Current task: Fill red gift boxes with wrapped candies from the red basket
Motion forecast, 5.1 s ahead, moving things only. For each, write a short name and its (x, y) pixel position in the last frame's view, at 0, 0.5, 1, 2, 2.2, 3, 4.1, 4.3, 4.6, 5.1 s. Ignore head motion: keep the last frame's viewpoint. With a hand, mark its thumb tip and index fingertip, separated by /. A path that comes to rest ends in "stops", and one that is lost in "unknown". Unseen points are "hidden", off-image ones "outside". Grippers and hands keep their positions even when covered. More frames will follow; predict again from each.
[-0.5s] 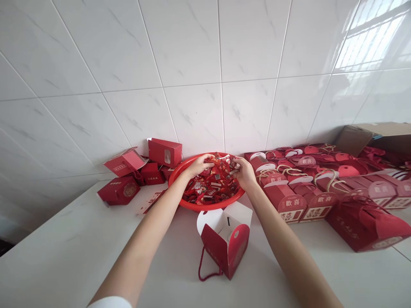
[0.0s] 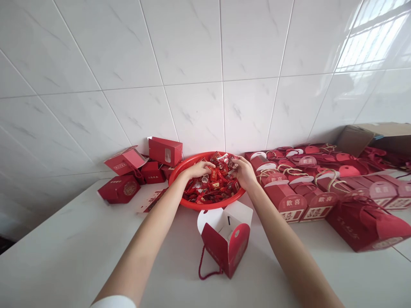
dark red gift box with round gold emblem and cord handle: (225, 243) (225, 243) (225, 243) (225, 243) (228, 244) (226, 247) (227, 266) (228, 266) (230, 269) (233, 276)
handful of red wrapped candies: (232, 166) (232, 167) (232, 167) (239, 163) (230, 186) (219, 246) (219, 246) hidden hidden hidden
left hand: (212, 173)/(215, 168) (220, 174)/(218, 172) (217, 186)/(221, 183) (226, 227)/(234, 218) (218, 239)/(220, 222) (209, 246)/(212, 218) (213, 270)/(223, 234) (216, 252)/(231, 221) (218, 254)/(230, 227) (234, 286)/(220, 250)
right hand: (231, 160)/(234, 159) (232, 160)/(234, 160) (231, 160)/(234, 160) (237, 162)/(236, 158) (233, 188)/(228, 184) (216, 218)/(206, 219) (238, 297)/(247, 276) unknown

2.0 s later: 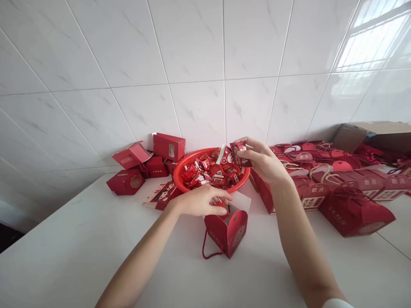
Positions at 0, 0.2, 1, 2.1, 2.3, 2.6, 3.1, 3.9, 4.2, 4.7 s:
dark red gift box with round gold emblem and cord handle: (227, 228) (228, 228) (226, 231) (228, 246) (228, 246) (230, 249) (232, 256) (229, 232) stops
handful of red wrapped candies: (239, 154) (231, 174) (220, 228) (220, 228) hidden hidden hidden hidden hidden hidden
left hand: (227, 211)/(234, 205) (219, 221)/(221, 209) (211, 227)/(214, 205) (215, 245)/(224, 218) (218, 232)/(231, 207) (219, 235)/(231, 213) (233, 258)/(221, 232) (229, 226)/(230, 214) (220, 229)/(228, 218) (220, 207)/(228, 190)
right hand: (237, 153)/(236, 149) (233, 175)/(230, 171) (218, 203)/(209, 204) (236, 266)/(245, 251) unknown

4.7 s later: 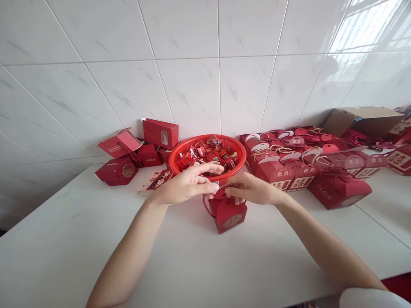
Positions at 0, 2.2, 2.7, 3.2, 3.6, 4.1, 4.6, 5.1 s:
dark red gift box with round gold emblem and cord handle: (229, 210) hidden hidden (369, 185) (370, 181) stops
red and pink gift box with Chinese characters: (120, 144) (120, 144) (120, 144) (120, 144) (120, 144) (120, 139) (119, 134) (202, 193)
left hand: (220, 188)/(227, 172) (220, 173)/(217, 171) (219, 173)/(217, 172) (218, 175)/(217, 174) (204, 164)/(207, 163) unknown

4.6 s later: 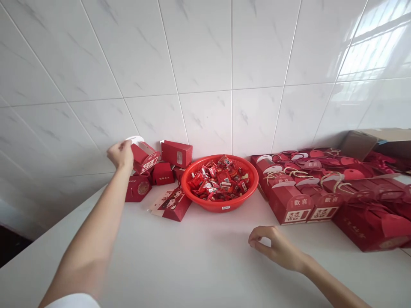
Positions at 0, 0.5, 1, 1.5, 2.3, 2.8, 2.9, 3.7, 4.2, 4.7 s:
red and pink gift box with Chinese characters: (143, 156) (216, 223) (229, 233) (228, 243) (230, 233) stops
left hand: (134, 139)/(134, 143) (219, 203)/(220, 192) (206, 226)/(226, 209) (201, 246)/(214, 220) (208, 213)/(211, 209) (213, 172)/(219, 171) (217, 170)/(221, 169) (229, 173)/(231, 171) (234, 174)/(245, 161) (236, 171)/(241, 159)
right hand: (252, 241)/(251, 250) (246, 229)/(236, 221) (258, 234)/(254, 233) (257, 239)/(255, 233) (236, 188)/(243, 196) (232, 167)/(234, 172) (233, 167)/(235, 170) (236, 165)/(237, 166) (233, 164)/(236, 162) (236, 163)/(239, 166)

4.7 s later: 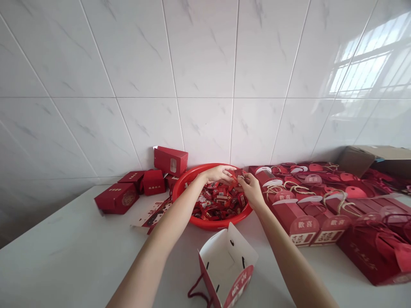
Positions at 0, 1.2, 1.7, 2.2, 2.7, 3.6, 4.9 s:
handful of red and white wrapped candies: (238, 175) (246, 176) (244, 178) (246, 177) stops
left hand: (235, 184)/(240, 171) (230, 186)/(226, 184) (237, 173)/(235, 175) (241, 204)/(239, 197) (233, 188)/(235, 180) (241, 208)/(242, 194) (230, 203)/(233, 200)
right hand: (235, 176)/(238, 179) (241, 174)/(243, 174) (241, 175)/(244, 176) (246, 173)/(254, 178) stops

